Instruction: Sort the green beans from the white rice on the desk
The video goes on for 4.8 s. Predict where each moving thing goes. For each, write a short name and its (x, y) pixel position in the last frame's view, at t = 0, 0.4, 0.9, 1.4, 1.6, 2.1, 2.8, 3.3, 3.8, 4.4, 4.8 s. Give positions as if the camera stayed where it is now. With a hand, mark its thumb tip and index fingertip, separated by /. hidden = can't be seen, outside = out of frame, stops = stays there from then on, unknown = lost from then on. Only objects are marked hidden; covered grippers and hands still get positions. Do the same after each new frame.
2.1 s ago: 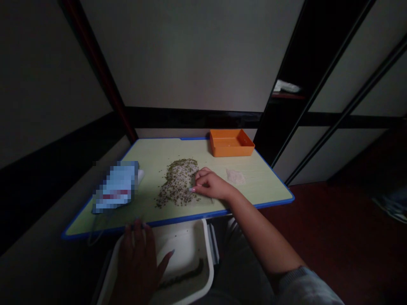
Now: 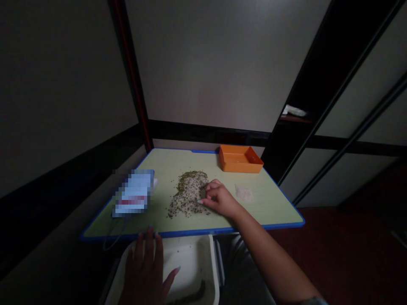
clear plastic scraper: (199, 201) (205, 199) (211, 202) (214, 200) (213, 201) (212, 199) (211, 200) (210, 200) (207, 202) stops
right hand: (196, 205)/(211, 206) (204, 200)/(217, 203) (210, 203)/(222, 205) (212, 200)/(224, 205) (211, 201)/(223, 206) (213, 199)/(224, 203) (210, 200)/(223, 204) (208, 201)/(222, 204) (206, 204)/(221, 206) stops

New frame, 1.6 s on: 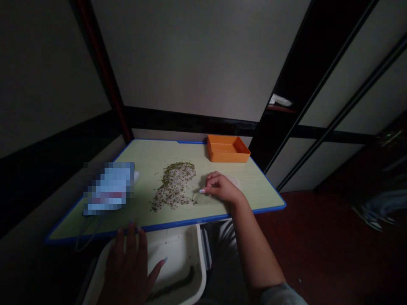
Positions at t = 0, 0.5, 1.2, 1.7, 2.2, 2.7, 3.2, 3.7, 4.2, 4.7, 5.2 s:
clear plastic scraper: (199, 191) (199, 190) (197, 191) (196, 191) (193, 193) (191, 193) (190, 192) (193, 194) (191, 192) stops
right hand: (197, 192)/(210, 196) (200, 189)/(211, 193) (196, 191)/(209, 194) (194, 191)/(209, 194) (191, 195)/(207, 196) (189, 194)/(204, 196) (189, 194)/(204, 196) (190, 197)/(206, 197) (190, 194)/(206, 196) stops

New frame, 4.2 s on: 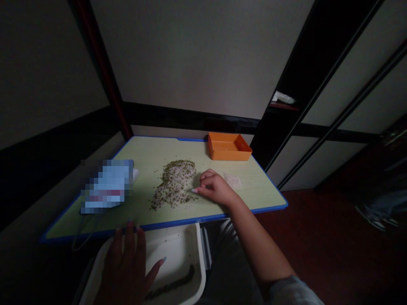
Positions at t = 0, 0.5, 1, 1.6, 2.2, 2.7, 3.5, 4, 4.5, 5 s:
clear plastic scraper: (191, 191) (190, 191) (189, 190) (189, 192) (186, 193) (183, 194) (179, 198) (182, 195) (181, 196) (176, 198)
right hand: (190, 193)/(206, 195) (188, 193)/(204, 194) (187, 194)/(203, 196) (187, 195)/(203, 197) (184, 197)/(200, 197) (181, 198)/(197, 198) (178, 201)/(195, 200) (180, 197)/(196, 197) (179, 200)/(194, 198) (174, 201)/(189, 199)

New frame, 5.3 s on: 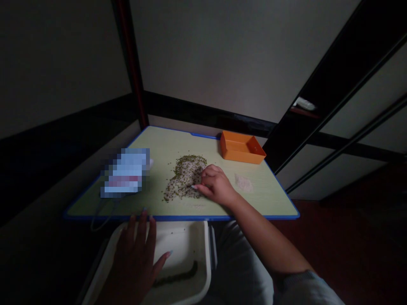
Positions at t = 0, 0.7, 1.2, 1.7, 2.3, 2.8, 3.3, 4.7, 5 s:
clear plastic scraper: (193, 187) (213, 189) (197, 196) (190, 199) (191, 200) (193, 189) (179, 195) (202, 184) (260, 179)
left hand: (168, 249)/(155, 221) (165, 245)/(154, 221) (159, 242)/(152, 216) (163, 240)/(148, 216) (163, 240)/(149, 216) (162, 241)/(150, 217) (160, 242)/(150, 217) stops
right hand: (190, 189)/(202, 191) (212, 190)/(222, 196) (197, 192)/(209, 197) (192, 196)/(203, 201) (195, 197)/(208, 202) (194, 191)/(202, 196) (178, 196)/(189, 199) (206, 180)/(209, 191) (272, 174)/(259, 187)

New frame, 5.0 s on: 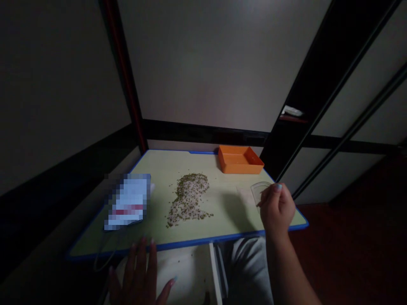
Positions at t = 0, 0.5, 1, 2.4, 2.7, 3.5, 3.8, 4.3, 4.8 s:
clear plastic scraper: (261, 191) (233, 204) (229, 205) (227, 207) (226, 207) (225, 208) (214, 196) (197, 195) (195, 201)
left hand: (165, 273)/(154, 248) (172, 268)/(153, 244) (172, 269)/(153, 244) (166, 270)/(155, 245) stops
right hand: (271, 186)/(261, 200) (239, 195)/(241, 210) (237, 196)/(239, 211) (235, 201)/(236, 213) (234, 200)/(237, 214) (231, 200)/(234, 214) (220, 193)/(223, 200) (199, 192)/(203, 198) (196, 198)/(201, 205)

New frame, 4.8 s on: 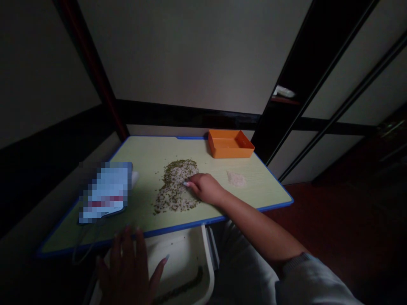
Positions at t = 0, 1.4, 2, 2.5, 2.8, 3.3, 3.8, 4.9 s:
clear plastic scraper: (183, 187) (202, 193) (201, 195) (200, 194) (202, 191) (200, 194) stops
left hand: (159, 254)/(140, 233) (164, 253)/(140, 234) (167, 252)/(140, 233) (163, 252)/(139, 233) (162, 253)/(138, 233) (166, 251)/(138, 231) (166, 253)/(139, 232) (168, 254)/(141, 233)
right hand: (184, 185)/(190, 191) (206, 188)/(213, 196) (204, 191)/(211, 199) (204, 192)/(213, 200) (207, 187)/(214, 197) (202, 192)/(212, 200) (206, 189)/(216, 199) (206, 191)/(216, 201)

